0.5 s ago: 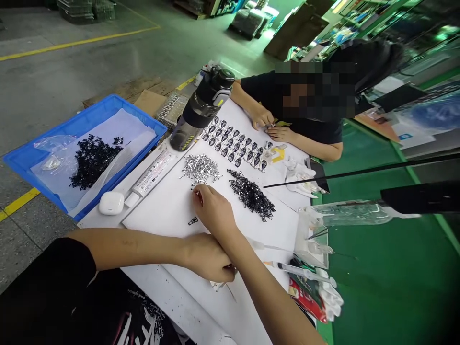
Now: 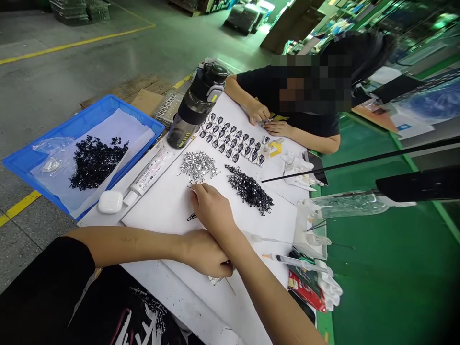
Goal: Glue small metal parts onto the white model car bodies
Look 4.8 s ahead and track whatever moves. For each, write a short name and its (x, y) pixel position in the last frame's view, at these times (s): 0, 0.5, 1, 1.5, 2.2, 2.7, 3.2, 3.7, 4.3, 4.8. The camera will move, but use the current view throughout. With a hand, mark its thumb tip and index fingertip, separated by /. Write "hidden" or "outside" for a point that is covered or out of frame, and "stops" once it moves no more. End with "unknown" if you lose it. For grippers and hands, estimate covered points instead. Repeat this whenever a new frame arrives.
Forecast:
white model car body: (218, 274) (220, 273) (221, 275) (222, 276) (222, 277) (224, 277) (230, 256) (237, 234) (237, 253) (236, 256)
small silver metal part: hidden hidden hidden hidden hidden (206, 183) (224, 206) (251, 242) (256, 249) (248, 247)
right hand: (194, 193)/(192, 194) (195, 185)/(195, 185) (198, 185)/(195, 184) (191, 190)/(188, 188) (205, 189)/(203, 186) (212, 188)/(211, 189) (238, 218)/(238, 211) (245, 252)/(262, 243) (261, 259)/(265, 252) (253, 255)/(257, 253)

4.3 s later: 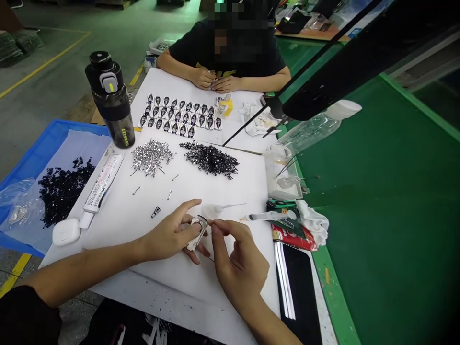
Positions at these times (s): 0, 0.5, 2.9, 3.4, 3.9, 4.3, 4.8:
white model car body: (196, 233) (196, 236) (189, 218) (192, 218) (195, 221) stops
white needle-tip glue bottle: (212, 210) (212, 210) (212, 210) (228, 236) (255, 280) (245, 270) (241, 270)
left hand: (207, 225)/(204, 200) (203, 224)/(210, 227) (195, 211)/(197, 206) (204, 218)/(203, 208) (219, 241)/(194, 192) (215, 241)/(202, 199) (212, 237)/(200, 199)
right hand: (215, 230)/(214, 222) (209, 229)/(210, 226) (209, 208)/(222, 191) unknown

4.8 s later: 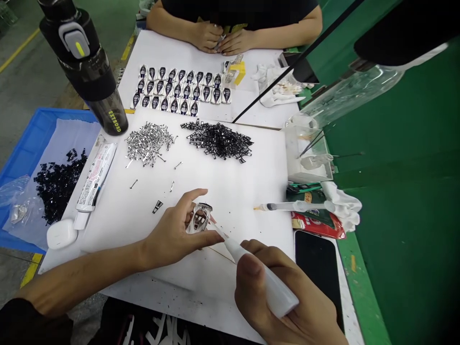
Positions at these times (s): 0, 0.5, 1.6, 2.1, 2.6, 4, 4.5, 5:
white needle-tip glue bottle: (264, 280) hidden (259, 283) (238, 198) (226, 198) stops
left hand: (224, 237)/(207, 191) (224, 236)/(206, 190) (223, 231)/(200, 184) (208, 216)/(199, 186) (208, 217)/(203, 189) (215, 225)/(214, 198) stops

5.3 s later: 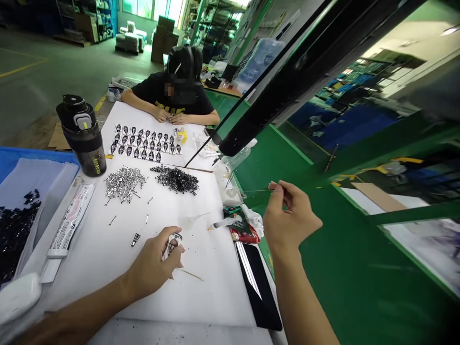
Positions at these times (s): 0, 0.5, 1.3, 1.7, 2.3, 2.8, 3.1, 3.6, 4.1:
white model car body: (172, 245) (171, 245) (184, 258) (182, 263) (181, 260) (180, 263) stops
clear syringe with orange tip: (225, 222) (225, 222) (225, 222) (233, 239) (269, 264) (227, 252) (221, 251) (220, 254) (218, 258)
thin black rod: (255, 194) (245, 189) hidden hidden hidden hidden hidden hidden hidden
left hand: (184, 245)/(183, 232) (182, 246)/(182, 233) (187, 244)/(192, 236) (186, 246)/(191, 240) (186, 243)/(191, 239) (184, 242)/(193, 245) stops
right hand: (277, 186)/(276, 180) (258, 184)/(260, 177) (238, 233)/(248, 223) (228, 231)/(224, 227) (317, 250)/(248, 256) (245, 231)/(218, 250) (236, 230)/(211, 251) (237, 232)/(208, 252) (236, 237)/(203, 255)

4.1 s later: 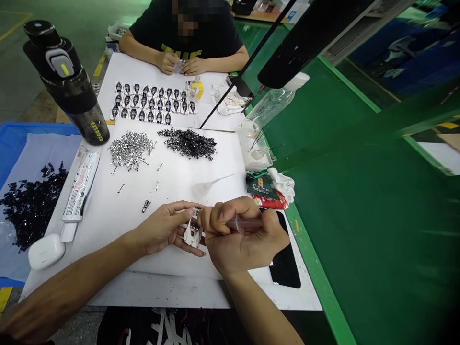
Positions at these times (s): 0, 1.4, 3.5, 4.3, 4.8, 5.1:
clear syringe with orange tip: (243, 225) (245, 220) (253, 197) stops
left hand: (201, 208)/(208, 212) (199, 209)/(208, 208) (195, 210)/(205, 204) (198, 214)/(204, 212) (197, 211)/(199, 208) (194, 205)/(202, 203)
right hand: (273, 200)/(223, 222) (257, 193)/(234, 217) (187, 183)/(188, 189) (164, 166)/(163, 168) (172, 154)/(168, 156) (162, 168)/(156, 157)

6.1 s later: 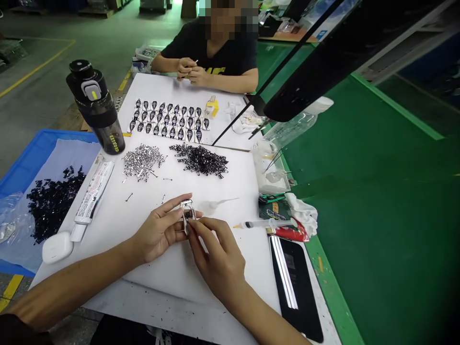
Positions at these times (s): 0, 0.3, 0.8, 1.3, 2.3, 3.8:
white model car body: (188, 216) (186, 213) (193, 212) (200, 225) stops
left hand: (186, 208)/(192, 195) (185, 208)/(191, 194) (187, 212)/(184, 195) (194, 230)/(199, 223) (195, 229)/(190, 229) (195, 219)/(184, 222)
right hand: (195, 229)/(188, 219) (192, 229)/(186, 221) (199, 225)/(204, 213) (202, 227)/(206, 225) (214, 226)/(218, 207) (209, 226)/(203, 214)

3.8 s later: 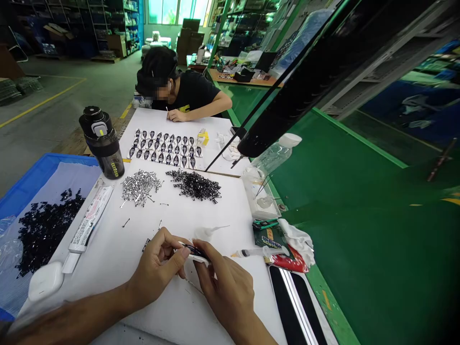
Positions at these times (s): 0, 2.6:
left hand: (189, 247)/(179, 250) (218, 162)/(213, 154)

